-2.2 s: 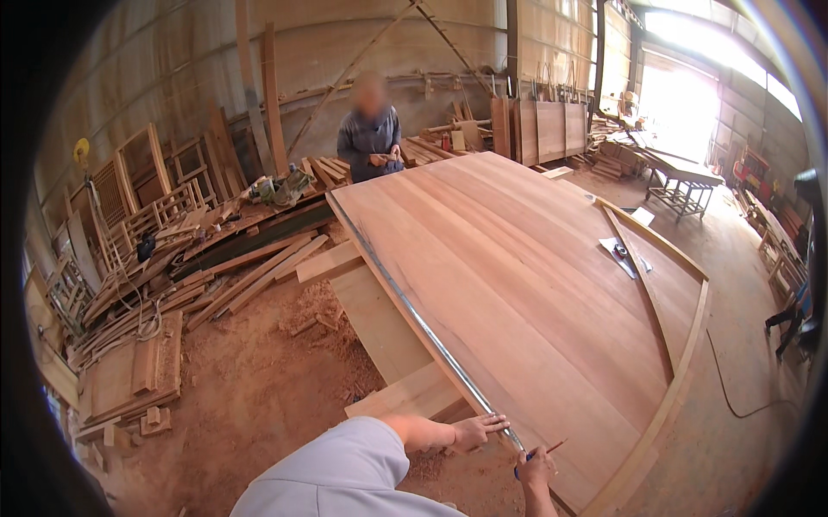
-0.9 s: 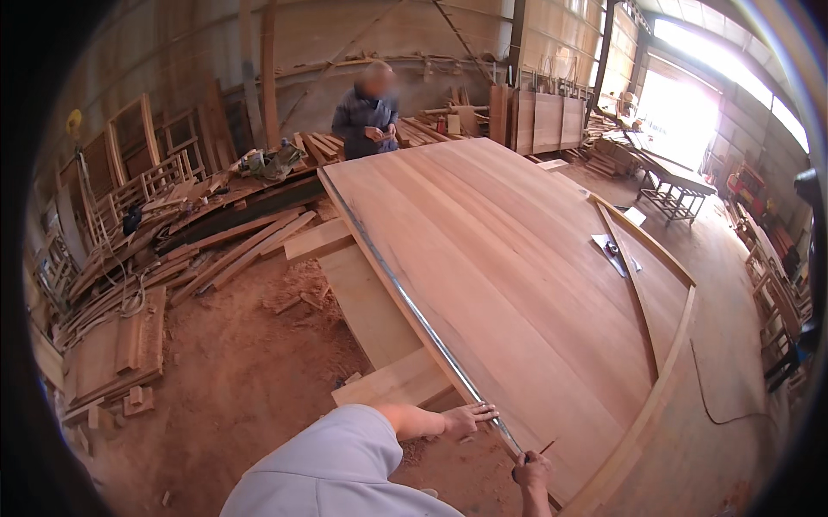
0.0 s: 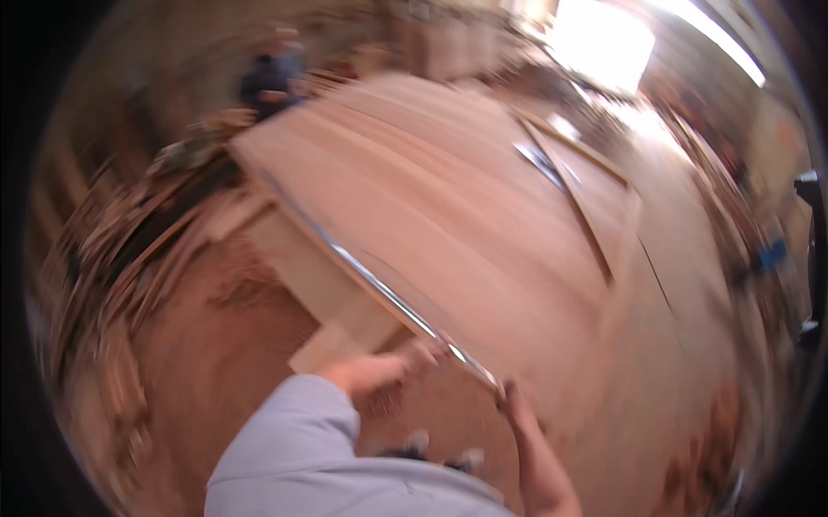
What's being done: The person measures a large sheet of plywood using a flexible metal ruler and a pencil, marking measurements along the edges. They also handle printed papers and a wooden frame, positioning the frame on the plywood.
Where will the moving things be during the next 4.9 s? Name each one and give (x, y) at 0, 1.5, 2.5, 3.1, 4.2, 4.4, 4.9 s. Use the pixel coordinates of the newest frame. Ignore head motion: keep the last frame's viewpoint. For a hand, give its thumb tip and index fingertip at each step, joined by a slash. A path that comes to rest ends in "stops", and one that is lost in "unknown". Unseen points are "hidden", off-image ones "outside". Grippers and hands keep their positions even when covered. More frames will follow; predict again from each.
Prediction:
blue tape measure with metal blade: (501, 394) (565, 452) (574, 452) (572, 451) (447, 367) stops
red pencil: hidden (589, 435) (597, 433) (594, 434) (482, 353) (498, 362) (567, 457)
left hand: (437, 368)/(444, 358) (429, 369)/(422, 366) (429, 369)/(419, 366) (427, 367)/(417, 365) (430, 373)/(445, 360) stops
right hand: (495, 386)/(502, 396) (563, 439)/(565, 442) (571, 437)/(574, 442) (569, 439)/(571, 443) (450, 359)/(462, 359) (467, 369)/(479, 361) (531, 449)/(557, 450)

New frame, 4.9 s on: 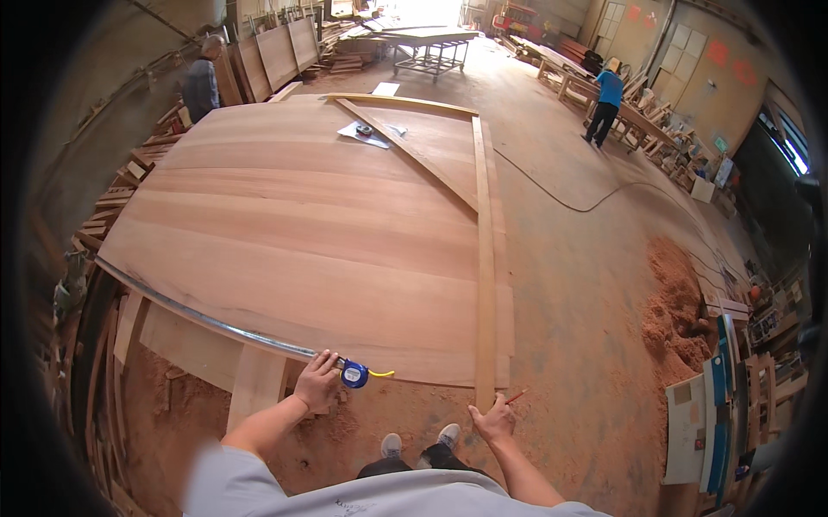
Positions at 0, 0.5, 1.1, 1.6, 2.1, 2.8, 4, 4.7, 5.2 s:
blue tape measure with metal blade: (353, 374) (356, 373) (356, 376) (358, 375) (384, 384) (526, 392) (524, 388) (527, 392) (526, 396)
red pencil: (514, 398) (503, 365) (447, 293) (385, 322) (390, 342) (527, 362) stops
braced wooden square frame: (483, 215) (478, 202) (445, 173) (391, 299) stops
left hand: (335, 388)/(338, 371) (334, 388)/(340, 369) (338, 388)/(341, 368) (339, 388)/(341, 370) (336, 384)/(335, 376) (325, 382)/(324, 378) (333, 383)/(332, 379) (489, 419)/(504, 392) (492, 414)/(502, 380)
right hand: (473, 408)/(500, 396) (467, 377)/(486, 371) (408, 310)/(432, 301) (355, 348)/(369, 332) (376, 369)/(385, 363) (508, 382)/(515, 387) stops

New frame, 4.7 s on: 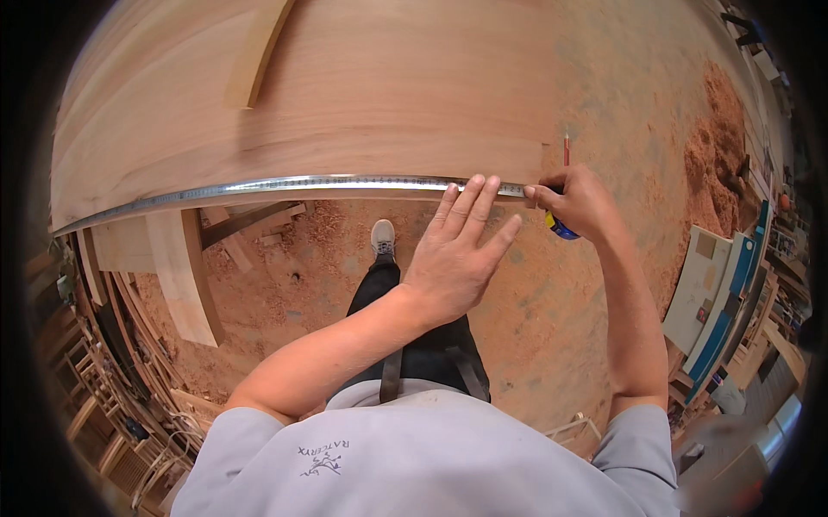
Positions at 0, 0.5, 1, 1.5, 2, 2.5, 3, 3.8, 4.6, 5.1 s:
blue tape measure with metal blade: (559, 220) (556, 225) (556, 217) (566, 209) (562, 201) (569, 210) (569, 211) hidden (570, 212) (570, 211)
red pencil: (567, 154) (564, 153) (585, 153) (608, 159) (553, 197) stops
left hand: (487, 261)/(518, 219) (494, 241)/(517, 187) (493, 232)/(514, 187) (487, 225)/(510, 188) stops
right hand: (529, 191)/(538, 196) (531, 191)/(539, 194) (531, 180)/(545, 160) (639, 161)/(593, 131) (543, 190)/(534, 181) stops

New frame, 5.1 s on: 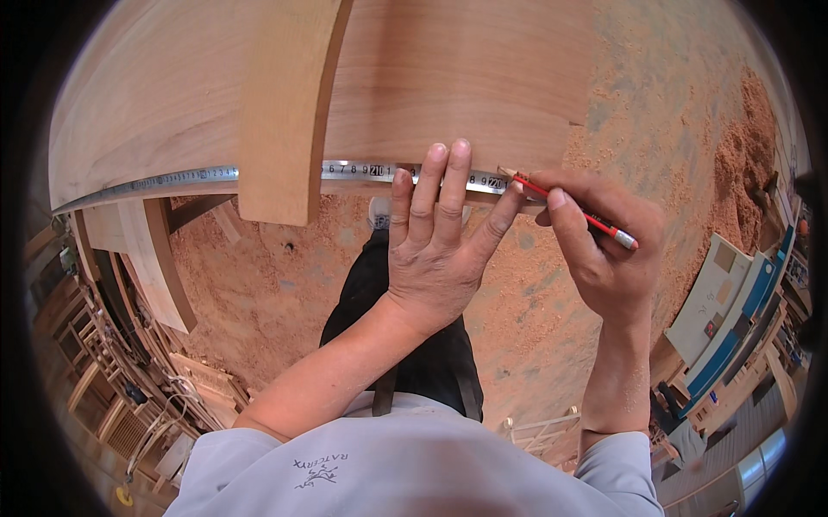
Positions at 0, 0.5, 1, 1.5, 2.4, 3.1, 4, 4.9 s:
blue tape measure with metal blade: (594, 225) (574, 216) (417, 363) (303, 334) (428, 392) (479, 469) (564, 402) hidden
red pencil: (572, 208) (609, 167) (450, 335) hidden hidden (506, 411) hidden hidden
left hand: (488, 225)/(515, 183) (467, 228)/(513, 185) (323, 334)/(315, 321) (128, 305)/(117, 300) (120, 307)/(113, 306) (148, 353)/(125, 354) (470, 432)/(469, 423) unknown
right hand: (556, 195)/(543, 179) (543, 218)/(577, 184) (384, 380)/(416, 352) (271, 367)/(296, 328) (399, 395)/(414, 362) (461, 442)/(474, 410) (542, 416)/(545, 383) (586, 349)/(588, 333)

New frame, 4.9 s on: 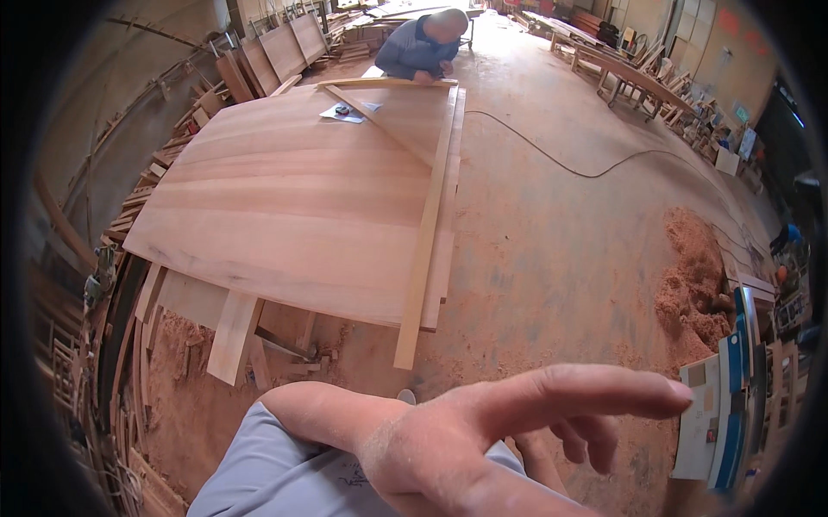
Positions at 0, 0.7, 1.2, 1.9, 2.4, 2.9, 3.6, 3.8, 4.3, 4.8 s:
blue tape measure with metal blade: hidden (529, 432) (549, 376) (599, 341) (585, 234) (576, 219) (540, 173) stops
red pencil: hidden (539, 415) (558, 359) hidden hidden hidden hidden hidden hidden hidden
left hand: outside (453, 362)/(461, 348) (465, 351)/(469, 348) (501, 236)/(501, 236) (516, 197)/(512, 198) (499, 179)/(494, 180) (506, 168)/(500, 171) (508, 162)/(502, 164) (507, 158)/(501, 159) (509, 157)/(504, 157)
right hand: (488, 403)/(493, 402) (521, 421)/(523, 421) (541, 369)/(543, 369) (595, 325)/(595, 334) (580, 225)/(582, 233) (568, 210)/(571, 217) (533, 167)/(537, 174) stops

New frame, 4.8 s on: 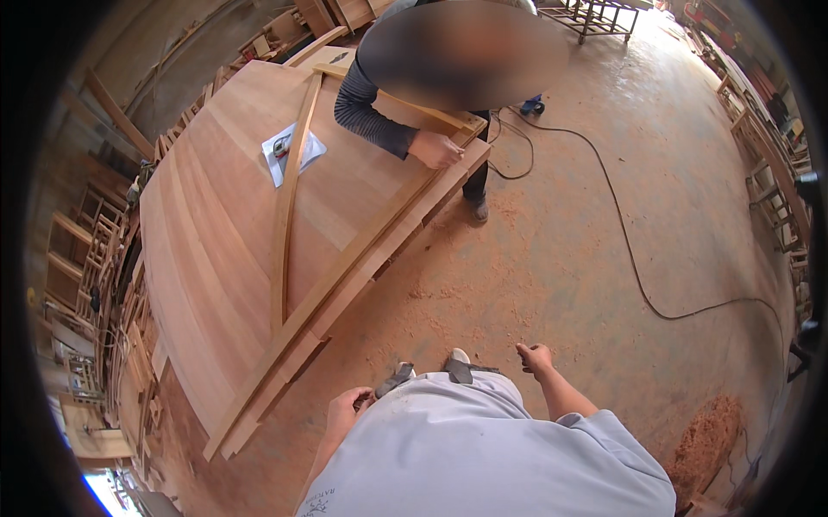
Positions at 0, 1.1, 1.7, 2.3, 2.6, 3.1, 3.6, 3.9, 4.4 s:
blue tape measure with metal blade: (524, 358) (464, 351) (296, 460) (218, 457) (229, 441) (243, 482) (269, 515) outside (239, 500)
red pencil: hidden (453, 343) (282, 447) (210, 441) (224, 426) (247, 476) (276, 514) outside (247, 504)
braced wooden square frame: (283, 340) (283, 340) (283, 340) (283, 340) (283, 340) (298, 338) (297, 336) (295, 341) (289, 365)
left hand: (371, 401)/(370, 392) (373, 451)/(368, 442) (299, 501)/(299, 495) (231, 481)/(218, 455) (226, 465)/(217, 454) (230, 461)/(224, 438) (228, 455)/(228, 438) (222, 448)/(221, 432) (221, 438)/(225, 438)
right hand: (518, 346)/(521, 356) (449, 346)/(456, 346) (293, 468)/(295, 454) (218, 464)/(214, 447) (226, 448)/(228, 433) (235, 479)/(247, 475) (259, 509)/(271, 508) (254, 514)/(266, 515) (234, 496)/(244, 498)

